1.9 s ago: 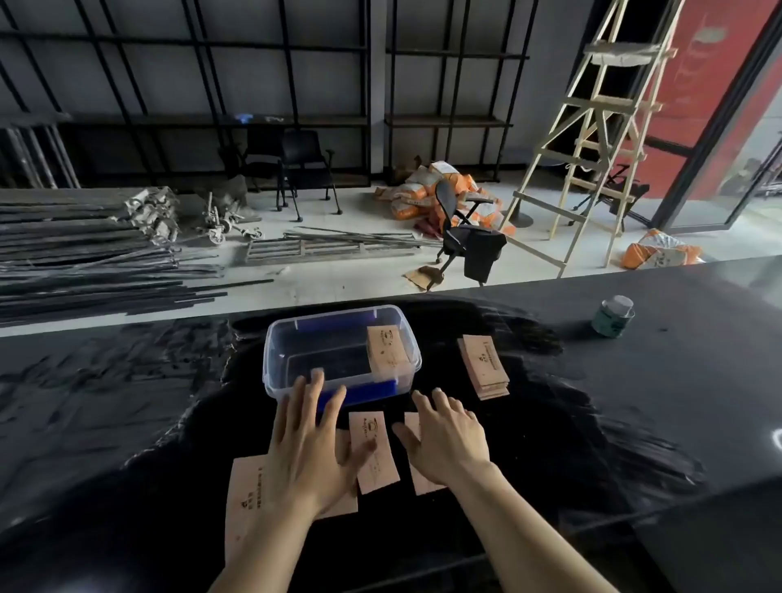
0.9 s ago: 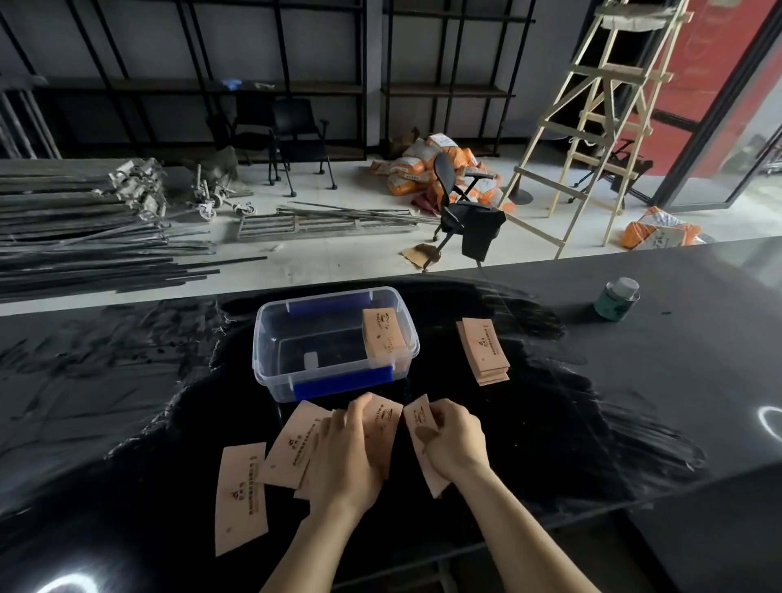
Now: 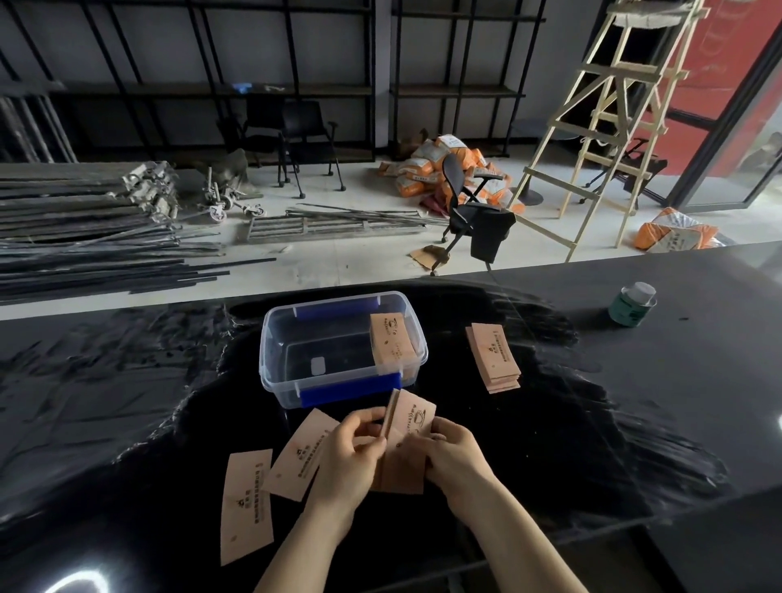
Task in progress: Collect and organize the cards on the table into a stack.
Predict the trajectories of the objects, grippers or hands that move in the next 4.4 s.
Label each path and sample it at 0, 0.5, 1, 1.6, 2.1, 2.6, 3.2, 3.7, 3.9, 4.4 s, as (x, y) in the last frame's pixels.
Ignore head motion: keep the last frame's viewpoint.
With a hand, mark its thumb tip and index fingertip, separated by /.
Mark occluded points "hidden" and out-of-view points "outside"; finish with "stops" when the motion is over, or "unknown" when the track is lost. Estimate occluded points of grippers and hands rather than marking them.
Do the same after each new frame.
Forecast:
brown printed card: (401, 465) (396, 444) (393, 444) (376, 451) (370, 452) (362, 450) (338, 455) (316, 461) (319, 452) (407, 430)
brown printed card: (335, 478) (346, 459) (346, 445) hidden hidden hidden hidden hidden hidden hidden
brown printed card: (302, 455) (302, 455) (302, 455) (302, 455) (310, 436) hidden hidden hidden hidden hidden
brown printed card: (247, 505) (247, 505) (247, 505) (247, 505) (247, 505) (247, 505) (262, 491) (289, 465) hidden hidden
left hand: (386, 434)/(388, 413) (353, 461)/(329, 425) (353, 446)/(342, 438) (360, 441)/(349, 421) (322, 432)/(309, 413) (339, 445)/(340, 427) (263, 477)/(238, 430) (274, 445)/(285, 417) (308, 436)/(298, 416) (415, 416)/(385, 399)
right hand: (407, 443)/(405, 439) (411, 438)/(403, 424) (409, 433)/(395, 425) (382, 444)/(374, 426) (381, 443)/(372, 423) (373, 434)/(369, 424) (347, 435)/(346, 417) (324, 437)/(320, 428) (325, 431)/(324, 420) (414, 416)/(406, 406)

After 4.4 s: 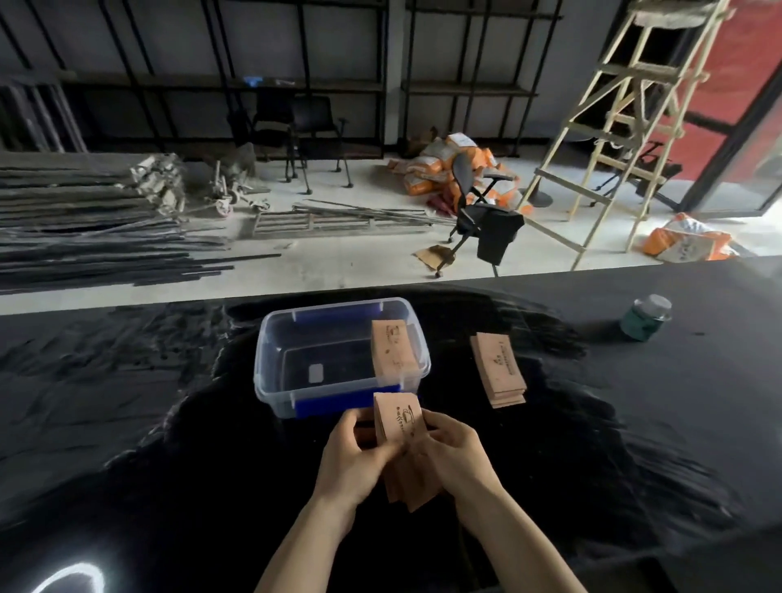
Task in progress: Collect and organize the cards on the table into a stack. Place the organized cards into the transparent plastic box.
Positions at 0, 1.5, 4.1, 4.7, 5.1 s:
stack of brown cards: (499, 368) (505, 374) (382, 435) (368, 450) (359, 450)
left hand: (414, 434)/(383, 413) (514, 365)/(473, 364) (375, 463)/(366, 416) (324, 417)/(342, 416) (301, 426)/(320, 417)
right hand: (412, 432)/(404, 421) (513, 366)/(500, 366) (452, 397)/(404, 395) (402, 410)/(393, 434) (399, 406)/(383, 429)

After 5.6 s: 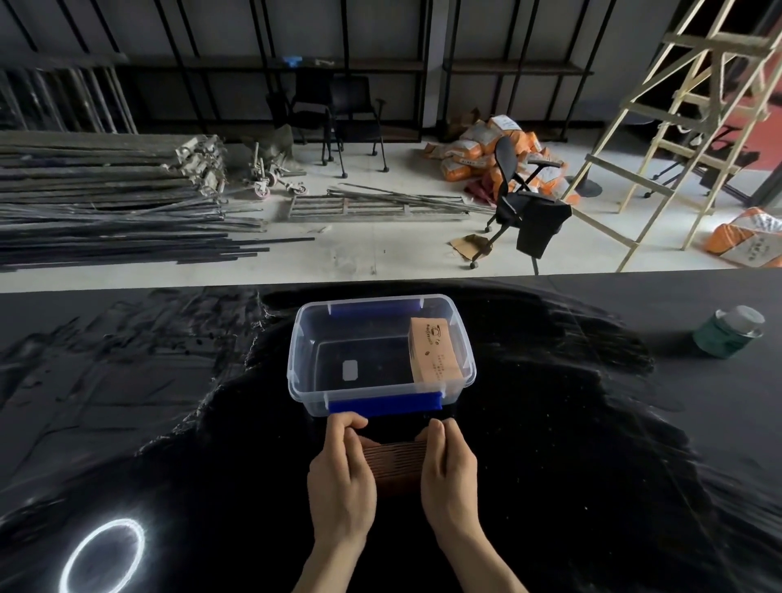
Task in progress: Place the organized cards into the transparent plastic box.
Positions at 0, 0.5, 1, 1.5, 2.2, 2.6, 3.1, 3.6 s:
stack of brown cards: (395, 463) (402, 462) (400, 416) (393, 406) (369, 340) (380, 371) (416, 387) (416, 390)
left hand: (350, 428)/(367, 423) (382, 476)/(407, 429) (410, 440)/(393, 412) (390, 403)/(378, 383) (369, 326)/(364, 328) (380, 360)/(369, 359) (415, 377)/(387, 374) (410, 379)/(400, 362)
right hand: (435, 423)/(420, 445) (437, 424)/(420, 445) (405, 427)/(408, 399) (400, 397)/(398, 384) (408, 389)/(413, 342) (434, 433)/(432, 379) (448, 368)/(473, 320) (439, 371)/(465, 324)

